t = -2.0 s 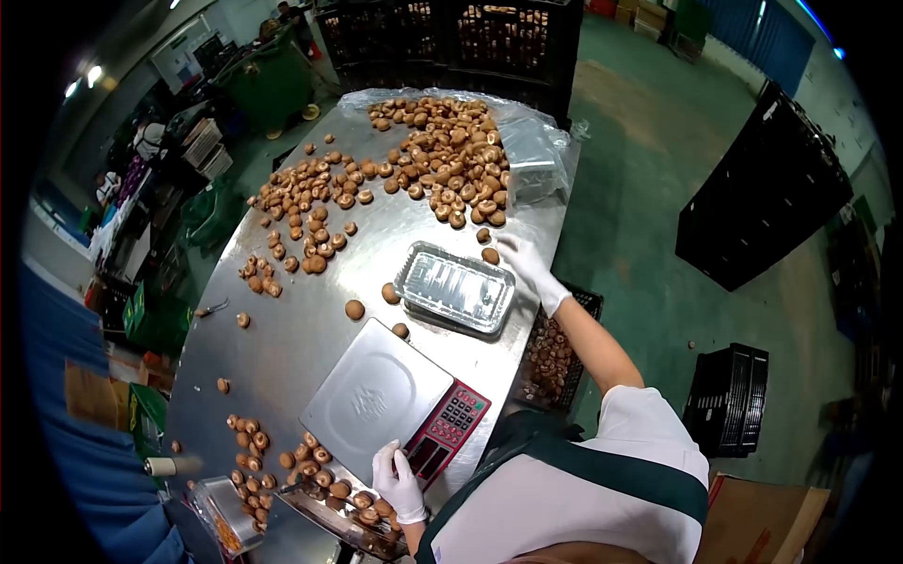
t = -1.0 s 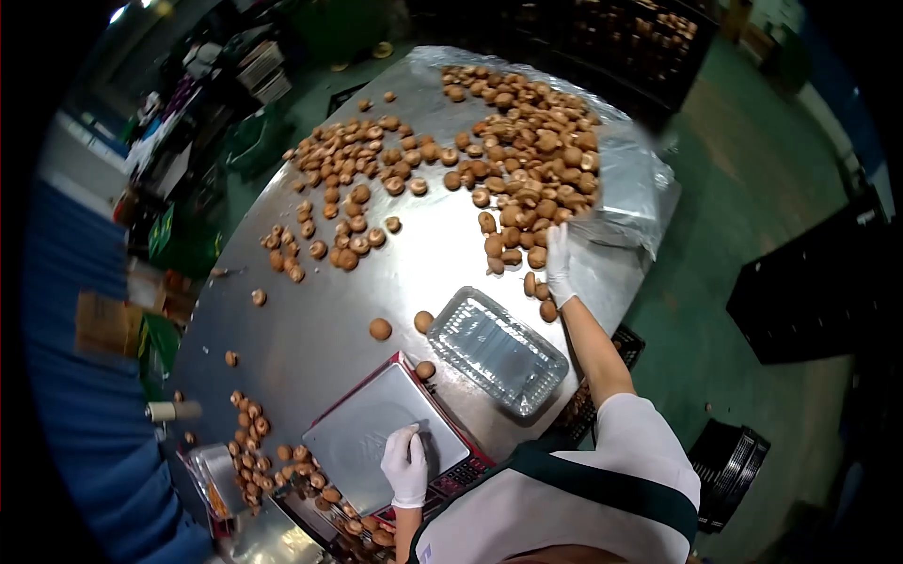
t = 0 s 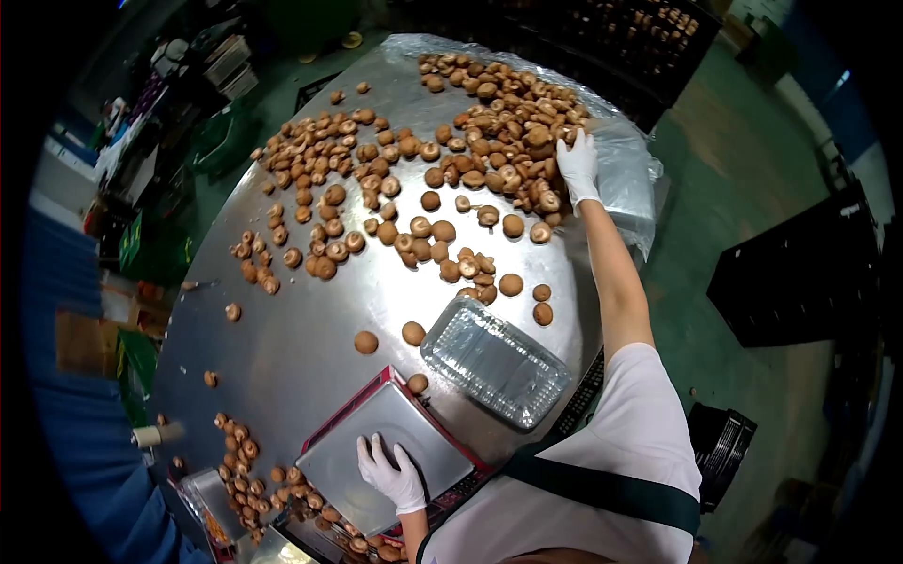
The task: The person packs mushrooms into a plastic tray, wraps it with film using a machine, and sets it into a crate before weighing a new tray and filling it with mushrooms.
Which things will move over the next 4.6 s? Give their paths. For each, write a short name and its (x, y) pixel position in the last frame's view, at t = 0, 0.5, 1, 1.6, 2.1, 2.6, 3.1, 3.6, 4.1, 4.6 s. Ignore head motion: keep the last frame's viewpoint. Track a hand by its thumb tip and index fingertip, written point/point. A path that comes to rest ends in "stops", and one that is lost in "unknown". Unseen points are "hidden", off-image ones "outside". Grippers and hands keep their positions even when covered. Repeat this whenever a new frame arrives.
heap of brown mushrooms: (508, 169) (506, 172) (485, 200) (486, 187) (493, 187) (490, 200) (487, 202) (476, 191) (453, 204) (413, 234)
right hand: (554, 140)/(575, 128) (513, 173)/(535, 154) (458, 193)/(463, 168) (550, 153)/(571, 141) (534, 167)/(555, 153) (522, 246)/(540, 215) (530, 256)/(544, 207) (526, 230)/(514, 188) (486, 270)/(473, 213) (432, 293)/(396, 250)

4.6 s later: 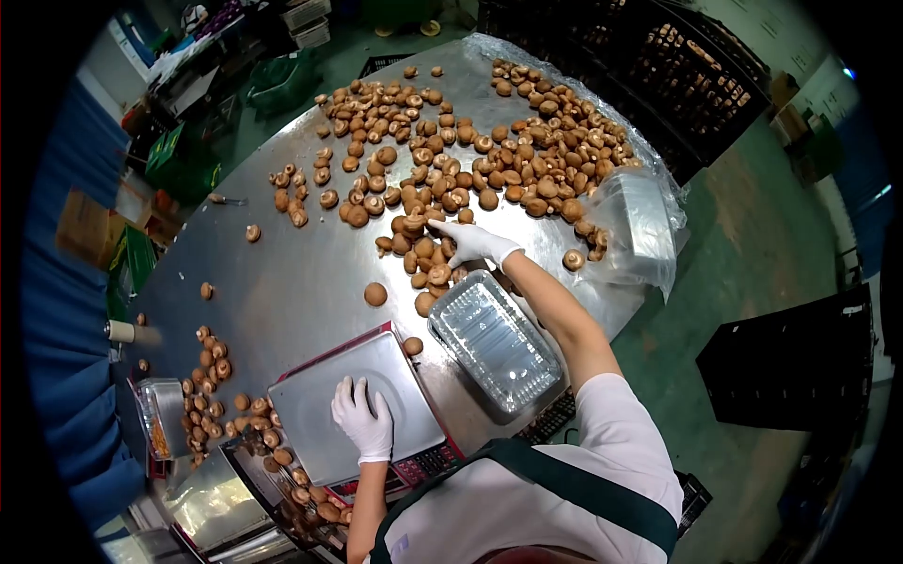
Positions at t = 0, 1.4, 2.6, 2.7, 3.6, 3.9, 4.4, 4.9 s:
heap of brown mushrooms: (449, 211) (441, 223) (422, 198) stops
small handful of brown mushrooms: hidden hidden (417, 254) (417, 251) (444, 248) (447, 247) (439, 246) (414, 248)
left hand: (377, 397)/(362, 383) (376, 397)/(361, 382) (376, 397)/(362, 382) (376, 397)/(361, 383) outside outside outside outside
right hand: (453, 267)/(432, 218) (463, 264)/(452, 213) (416, 287)/(411, 269) (419, 282)/(411, 264) (438, 251)/(439, 243) (443, 274)/(451, 256) (437, 268)/(440, 251) (413, 269)/(414, 252)

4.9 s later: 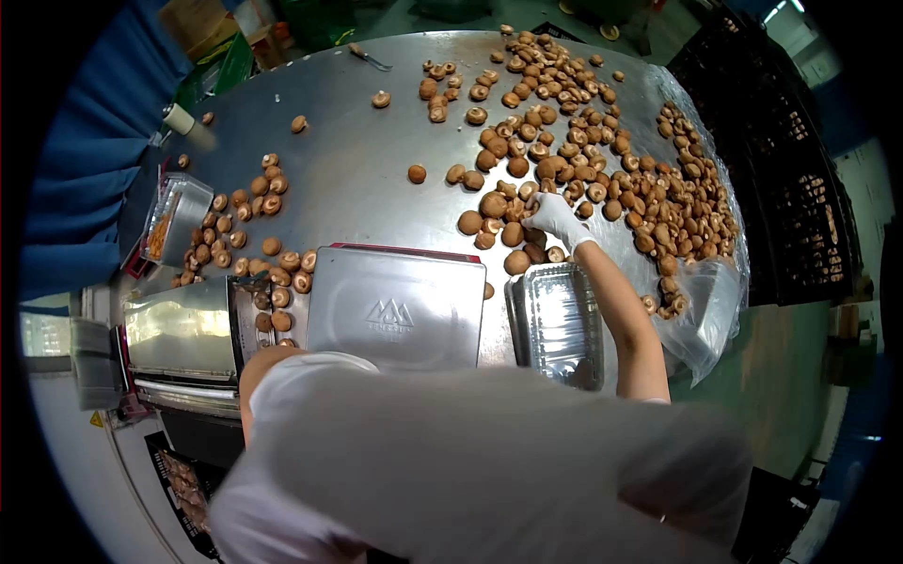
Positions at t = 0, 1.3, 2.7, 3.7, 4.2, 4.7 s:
small handful of brown mushrooms: (536, 209) (614, 205) (616, 436) hidden hidden hidden
left hand: outside (497, 243)/(492, 237) (499, 294)/(504, 277) (433, 262)/(435, 252) (479, 255)/(478, 246) (460, 275)/(461, 263)
right hand: (525, 226)/(532, 211) (631, 207)/(608, 187) (631, 451)/(631, 414) (517, 235)/(516, 228) (631, 406)/(632, 398) (535, 352)/(544, 351)

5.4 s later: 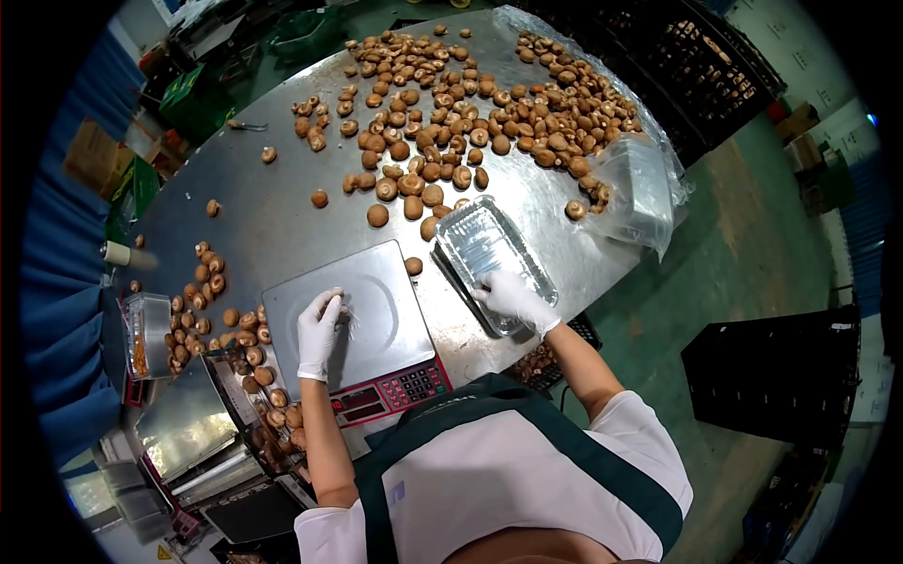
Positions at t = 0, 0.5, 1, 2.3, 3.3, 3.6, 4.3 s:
clear plastic tray: (497, 264) (444, 317) (355, 336) stops
bunch of large brown mushrooms: (404, 195) (404, 195) (404, 195) (381, 194) (355, 326) (355, 328) (346, 337)
left hand: (336, 298)/(340, 291) (280, 299)/(278, 285) (319, 256)/(296, 234) (381, 217)/(370, 181) (341, 359)/(315, 330) (347, 365)/(313, 328) (334, 363)/(313, 349)
right hand: (473, 293)/(482, 292) (426, 303)/(431, 303) (429, 234)/(428, 211) (389, 195)/(375, 177) (362, 304)/(352, 282) (373, 296)/(363, 281) (372, 344)/(346, 313)

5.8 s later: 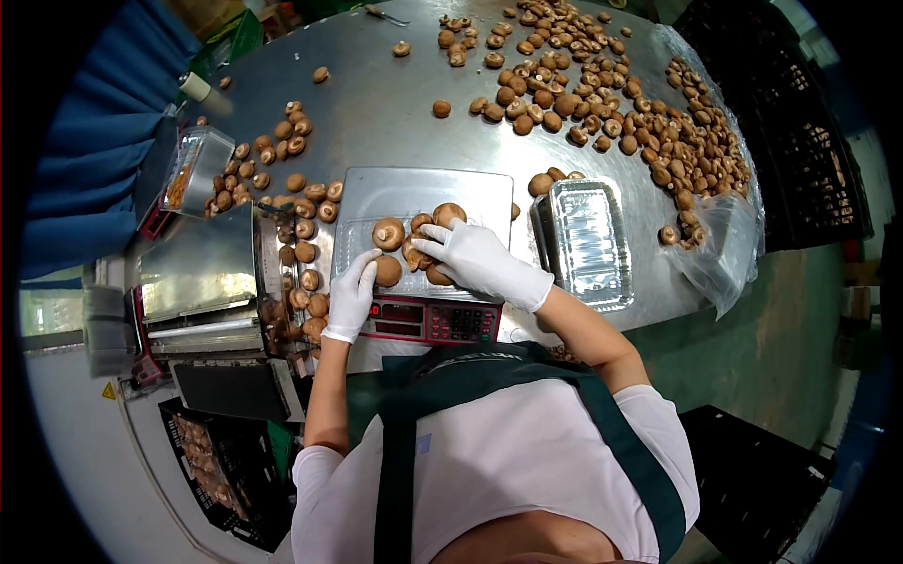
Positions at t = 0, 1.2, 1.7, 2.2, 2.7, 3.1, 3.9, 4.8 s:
bunch of large brown mushrooms: (422, 245) (429, 242) (406, 251) (417, 252) (417, 252) (417, 252) (417, 252) (393, 253)
brown mushroom: hidden hidden hidden hidden (333, 194) (313, 196) (361, 214) (326, 230)
left hand: (376, 265)/(376, 251) (411, 273)/(397, 230) (383, 257)/(365, 225) (333, 227)/(320, 181) (336, 224)/(333, 181) (323, 199)/(316, 189) (380, 254)/(372, 215) (315, 225)/(319, 212)
right hand: (439, 264)/(423, 241) (446, 230)/(447, 193) (437, 261)/(428, 226) (503, 240)/(506, 217) (499, 242)/(501, 221) (507, 245)/(509, 222) (487, 247)/(484, 230) (390, 244)/(385, 224)

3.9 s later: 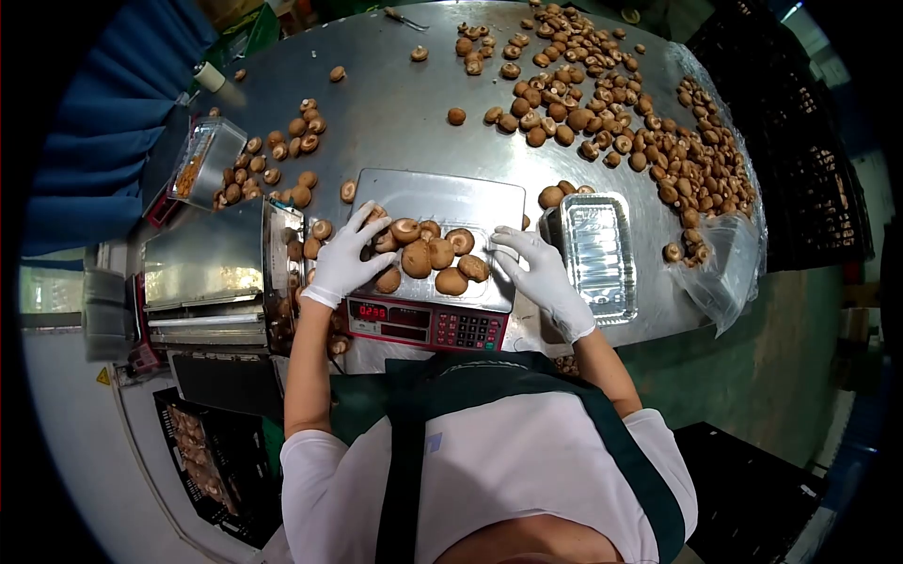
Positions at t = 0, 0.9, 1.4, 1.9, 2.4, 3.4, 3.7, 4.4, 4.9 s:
clear plastic tray: (426, 258) (426, 258) (426, 258) (426, 258) (413, 253) (407, 238) (404, 253) (412, 251) (411, 254)
bunch of large brown mushrooms: (427, 257) (405, 257) (405, 255) (412, 256) (414, 254) (400, 242) (400, 258) (423, 254) (423, 255)
brown mushroom: (375, 216) (338, 230) (353, 263) (353, 263) (356, 262) (350, 250) (350, 266) hidden hidden
left hand: (391, 257)/(385, 218) (328, 224)/(332, 212) (340, 267)/(334, 247) (318, 256)/(319, 246) (341, 247)/(344, 235) (335, 231)/(341, 228) (345, 214)/(343, 203) (417, 261)/(414, 224) (417, 264)/(413, 229)
right hand: (499, 256)/(496, 239) (404, 247)/(400, 227) (414, 291)/(407, 263) (515, 251)/(514, 233) (492, 260)/(494, 264) (475, 248)/(480, 247) (465, 268)/(473, 243) (579, 325)/(579, 308) (532, 146)/(531, 141)

